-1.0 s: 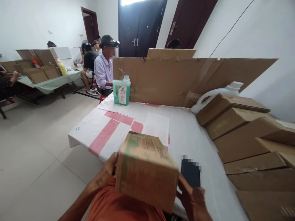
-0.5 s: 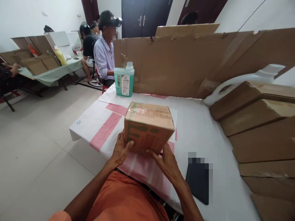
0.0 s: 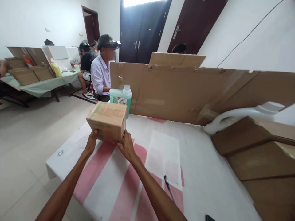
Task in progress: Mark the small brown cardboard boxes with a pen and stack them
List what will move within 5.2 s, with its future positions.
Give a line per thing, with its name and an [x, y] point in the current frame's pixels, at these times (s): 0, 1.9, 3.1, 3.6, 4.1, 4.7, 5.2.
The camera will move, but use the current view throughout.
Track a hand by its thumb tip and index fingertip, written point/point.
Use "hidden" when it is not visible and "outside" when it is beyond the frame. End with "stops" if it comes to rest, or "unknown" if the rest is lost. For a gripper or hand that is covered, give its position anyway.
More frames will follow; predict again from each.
cardboard box with green print: [108, 121] [110, 113] stops
small brown box with blackened torn corner: hidden outside [139, 169] [136, 169] [127, 172] [132, 180] outside

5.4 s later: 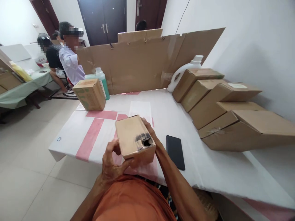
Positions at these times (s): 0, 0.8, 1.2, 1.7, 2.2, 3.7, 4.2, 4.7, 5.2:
small brown box with blackened torn corner: [135, 141] [136, 140] [133, 145] [138, 163] [129, 173] [139, 170] [143, 168] [143, 168] [129, 160]
black and clear pen: [149, 135] [149, 135] [149, 135] [149, 135] [149, 135] [172, 148] [170, 151] [181, 146] [162, 132]
left hand: [131, 158]/[117, 140] [157, 160]/[150, 150] [129, 126]/[128, 120] [132, 142]/[136, 132] [123, 142]/[125, 133] [131, 155]/[126, 131] [136, 159]/[131, 134] [135, 157]/[130, 133] [120, 148]/[119, 130]
right hand: [143, 117]/[131, 122] [150, 134]/[151, 121] [141, 128]/[134, 118] [137, 134]/[134, 135] [130, 141]/[127, 141] [144, 145]/[144, 144] [140, 148]/[141, 148] [149, 143]/[148, 147] [159, 142]/[161, 142]

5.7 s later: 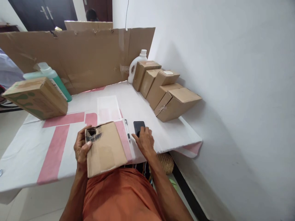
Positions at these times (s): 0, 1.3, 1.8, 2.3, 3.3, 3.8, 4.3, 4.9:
small brown box with blackened torn corner: [106, 149] hidden hidden [98, 166] [107, 155] [109, 152] [108, 147] [96, 140]
black smartphone: [140, 131] [94, 163] [103, 165] [114, 161] [145, 137] [146, 139] stops
right hand: [133, 135]/[139, 131] [125, 134]/[100, 148] [119, 140]/[101, 151] [126, 140]/[107, 154] [149, 129]/[143, 137] [150, 135]/[149, 138] [114, 165]/[112, 155] [108, 155]/[114, 133]

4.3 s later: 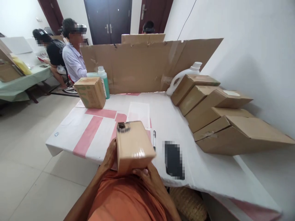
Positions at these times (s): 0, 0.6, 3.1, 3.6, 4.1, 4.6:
small brown box with blackened torn corner: [134, 147] [122, 136] [87, 102] stops
small brown box with clear tape: [233, 135] [233, 135] [233, 135] [226, 137] [133, 118] [124, 127]
left hand: [113, 141]/[121, 137] [108, 145]/[109, 138] [170, 122]/[166, 123] [216, 129]/[208, 125] [115, 118]/[122, 119] [108, 133]/[115, 130]
right hand: [135, 167]/[134, 157] [133, 155]/[141, 137] outside/[264, 142] [256, 159]/[233, 145] [143, 147]/[147, 131] [134, 144]/[139, 134]

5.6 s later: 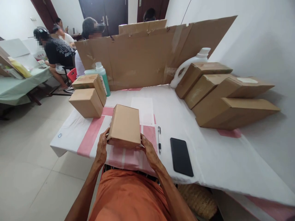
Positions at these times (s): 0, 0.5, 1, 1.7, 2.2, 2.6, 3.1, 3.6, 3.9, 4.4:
small brown box with clear tape: [125, 126] [131, 137] [128, 142] [130, 146] [128, 148] [124, 148] [126, 148] [130, 152] stops
black and clear pen: [159, 139] [159, 139] [159, 139] [159, 139] [159, 139] [159, 139] [159, 135] [175, 136] [173, 138] [171, 138]
right hand: [144, 136]/[135, 132] [157, 139]/[142, 135] [141, 158]/[140, 153] [142, 127]/[140, 128] [142, 129]/[141, 130] [139, 129]/[138, 128] [158, 143]/[160, 144] [163, 131]/[160, 131] [153, 132]/[150, 133] [151, 134]/[148, 138]

